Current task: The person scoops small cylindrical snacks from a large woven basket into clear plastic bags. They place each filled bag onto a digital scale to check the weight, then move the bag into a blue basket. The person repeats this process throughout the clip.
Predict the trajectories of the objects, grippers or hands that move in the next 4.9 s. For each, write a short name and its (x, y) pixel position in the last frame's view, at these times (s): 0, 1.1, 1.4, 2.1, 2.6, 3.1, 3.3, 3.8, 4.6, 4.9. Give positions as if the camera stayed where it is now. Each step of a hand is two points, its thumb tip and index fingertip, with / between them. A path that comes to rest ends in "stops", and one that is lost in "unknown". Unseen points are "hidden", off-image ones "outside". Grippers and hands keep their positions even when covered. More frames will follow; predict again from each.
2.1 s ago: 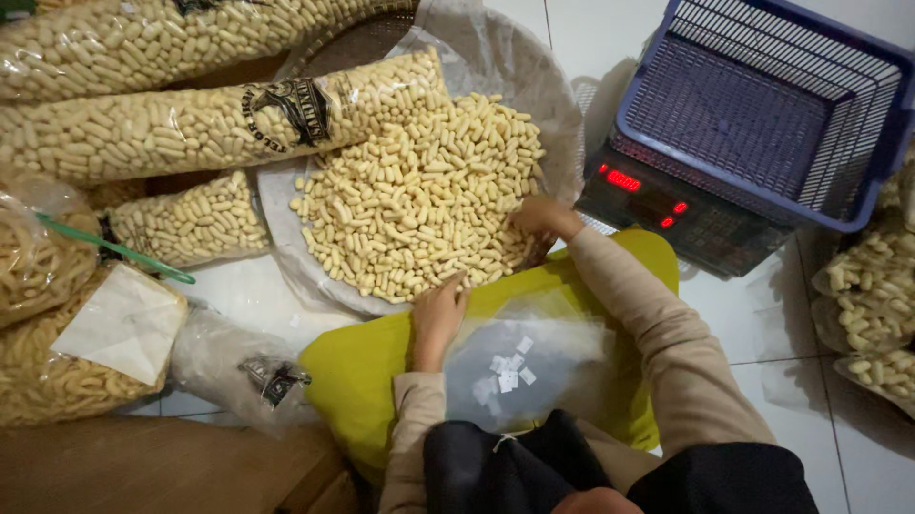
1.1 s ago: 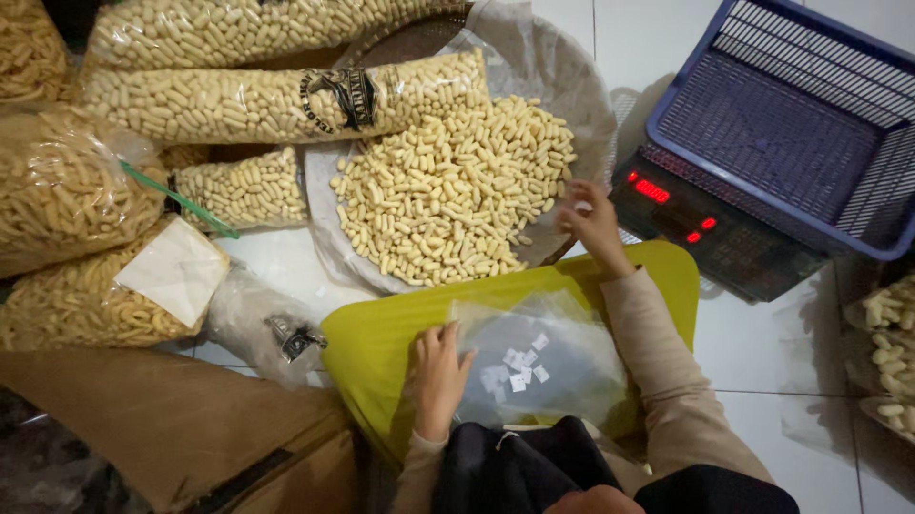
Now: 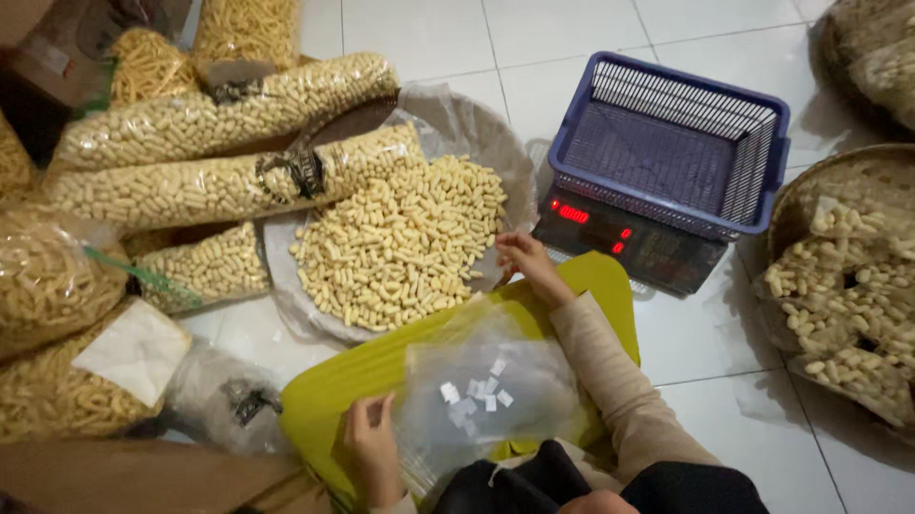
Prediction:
small clear plastic bag: (426, 400) (391, 355) (385, 303) (405, 317) (422, 304) (427, 304) (430, 279) (454, 257) (442, 262) (441, 261)
left hand: (388, 399)/(377, 404) (306, 348)/(295, 347) (322, 294)/(295, 288) (398, 302)/(362, 277) (387, 297)/(389, 270) (404, 287)/(405, 264) (412, 288)/(412, 261) (432, 298)/(433, 270) (430, 295)/(431, 282) (430, 294)/(431, 286)
right hand: (503, 252)/(498, 247) (462, 293)/(442, 273) (450, 261)/(450, 268) (376, 277)/(370, 284) (406, 266)/(408, 260) (408, 276)/(407, 269) (424, 255)/(429, 245) (435, 284)/(446, 287) (427, 284)/(433, 283) (427, 287)/(438, 287)

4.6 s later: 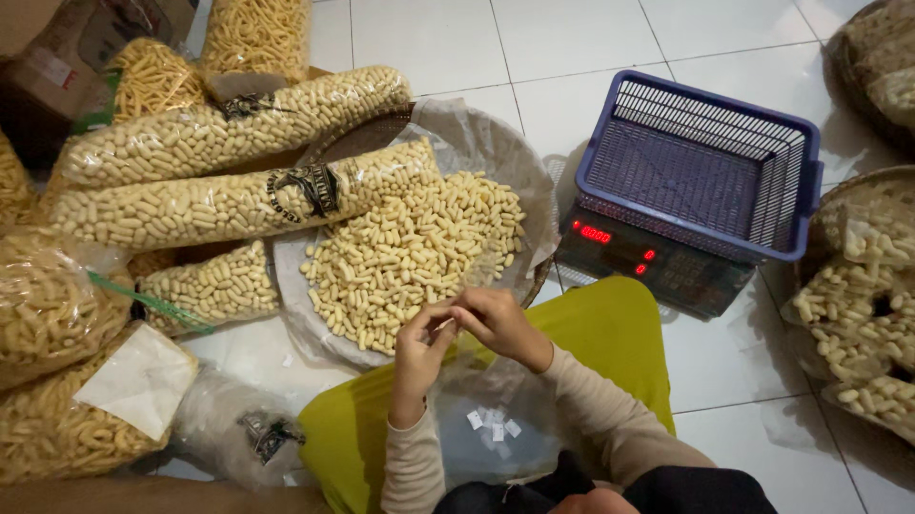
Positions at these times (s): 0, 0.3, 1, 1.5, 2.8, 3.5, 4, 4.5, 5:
small clear plastic bag: (467, 288) (467, 288) (451, 319) (433, 302) (354, 303) (371, 293) (394, 285) (385, 286) (310, 284)
left hand: (454, 322)/(455, 308) (454, 321)/(455, 313) (415, 312)/(419, 284) (515, 355)/(521, 352) (284, 320)/(287, 300) (347, 280)/(344, 268) (379, 264)/(379, 263) (364, 268)/(363, 257) (295, 286)/(289, 269)
right hand: (454, 312)/(460, 310) (454, 315)/(465, 315) (445, 341)/(447, 343) (414, 325)/(399, 296) (411, 324)/(396, 277) (412, 287)/(401, 261) (406, 262)/(407, 233) (422, 260)/(425, 233) (351, 361)/(342, 350)

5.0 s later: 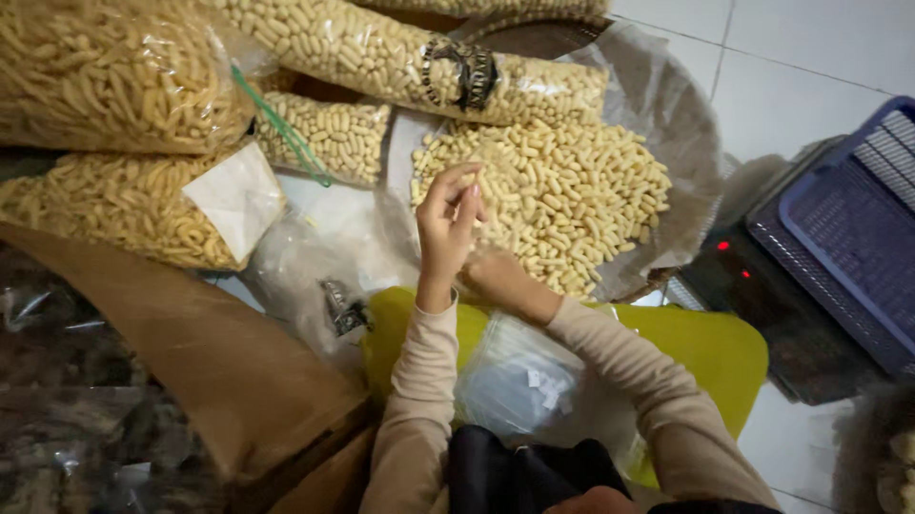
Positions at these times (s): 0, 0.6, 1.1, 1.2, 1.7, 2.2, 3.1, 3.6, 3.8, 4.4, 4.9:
small clear plastic bag: (490, 193) (404, 152) (404, 150) (399, 146) (499, 197) (517, 203) (559, 223) (539, 206) (544, 194) (566, 198) (570, 217)
left hand: (475, 188)/(477, 167) (413, 173)/(408, 162) (409, 166)/(403, 157) (406, 166)/(397, 165) (502, 195)/(491, 195) (539, 202)/(528, 186) (563, 211)/(548, 212) (530, 192)/(521, 202) (520, 181)/(507, 185) (575, 219)/(560, 152) (582, 191)/(569, 173)
right hand: (461, 275)/(455, 261) (320, 219)/(311, 202) (348, 249)/(347, 244) (386, 264)/(380, 255) (537, 215)/(551, 179) (548, 236)/(560, 183) (568, 212)/(588, 192) (583, 201)/(610, 169) (542, 255)/(551, 200) (577, 203)/(593, 182) (592, 163)/(615, 115)

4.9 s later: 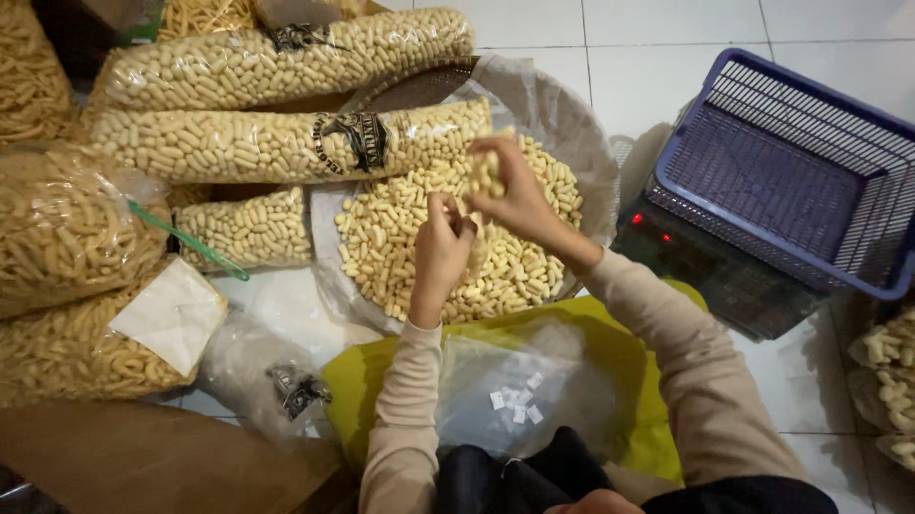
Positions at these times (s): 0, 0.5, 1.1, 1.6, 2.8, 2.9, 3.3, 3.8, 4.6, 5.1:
small clear plastic bag: (469, 240) (469, 234) (460, 225) (473, 226) (463, 224) (460, 238) (446, 244) (451, 239) (448, 239) (457, 241)
left hand: (472, 214)/(453, 201) (448, 214)/(446, 208) (455, 235)/(447, 228) (476, 250)/(472, 237) (445, 241)/(440, 232) (443, 245)/(436, 236) (435, 258)/(431, 241) (437, 256)/(432, 247) (453, 266)/(450, 253) (449, 265)/(445, 256)
right hand: (460, 190)/(465, 143) (500, 293)/(500, 237) (525, 238)/(514, 219) (509, 177)/(508, 157) (487, 212)/(484, 193) (482, 202)/(482, 182) (441, 232)/(433, 201) (502, 272)/(497, 237) (455, 239)/(442, 209) (508, 278)/(508, 249)

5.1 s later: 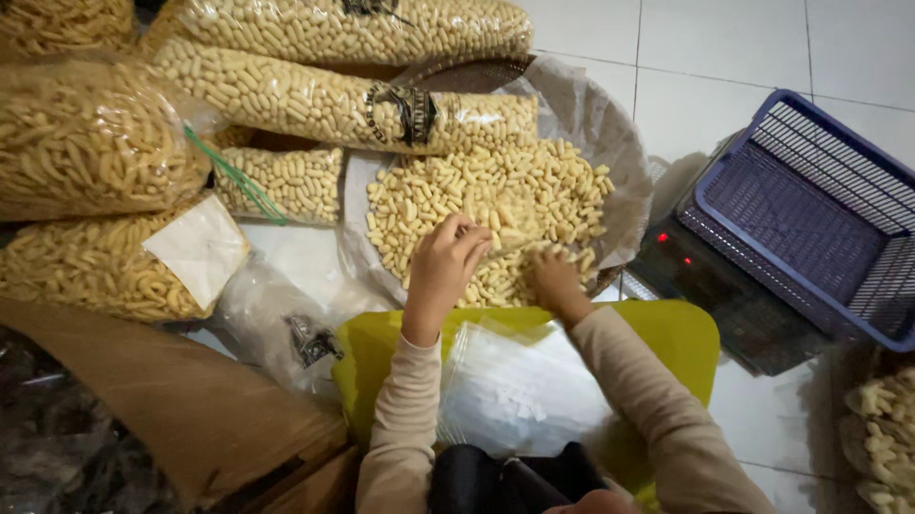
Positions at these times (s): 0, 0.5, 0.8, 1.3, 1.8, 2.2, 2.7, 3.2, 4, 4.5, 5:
small clear plastic bag: (500, 223) (508, 225) (502, 216) (515, 226) (511, 223) (520, 228) (522, 227) (520, 224) (560, 233) (852, 193) (823, 209)
left hand: (488, 245)/(486, 235) (490, 247)/(490, 235) (487, 248)/(489, 231) (493, 245)/(492, 231) (498, 254)/(500, 237) (503, 253)/(504, 241) (503, 254)/(502, 241) (500, 253)/(501, 240) (529, 271)/(535, 249) (496, 267)/(502, 256) (498, 274)/(503, 269)
right hand: (526, 276)/(531, 248) (538, 201)/(537, 196) (511, 214)/(512, 194) (530, 267)/(528, 260) (532, 242)/(542, 220) (532, 262)/(549, 236) (512, 263)/(520, 262) (540, 213)/(544, 215) (604, 224)/(583, 222) (880, 266)/(896, 232) (812, 239)/(854, 242)

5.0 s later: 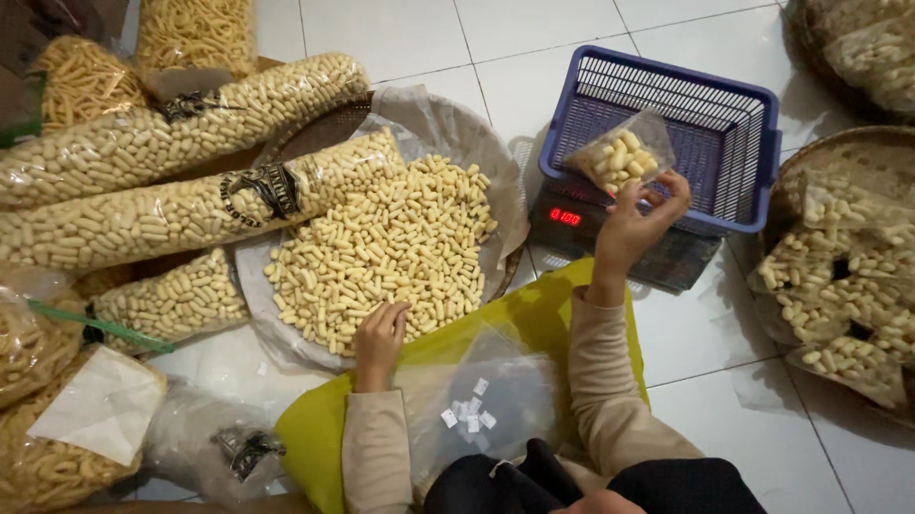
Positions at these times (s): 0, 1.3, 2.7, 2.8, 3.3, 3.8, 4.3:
small clear plastic bag: (623, 154) (618, 152) (608, 140) (608, 140) (606, 142) stops
right hand: (631, 181)/(660, 171) (608, 176)/(615, 162) (583, 161)/(595, 147) (582, 158)/(596, 149) (594, 154)/(604, 148) (579, 169)/(584, 166) (459, 264)/(456, 243)

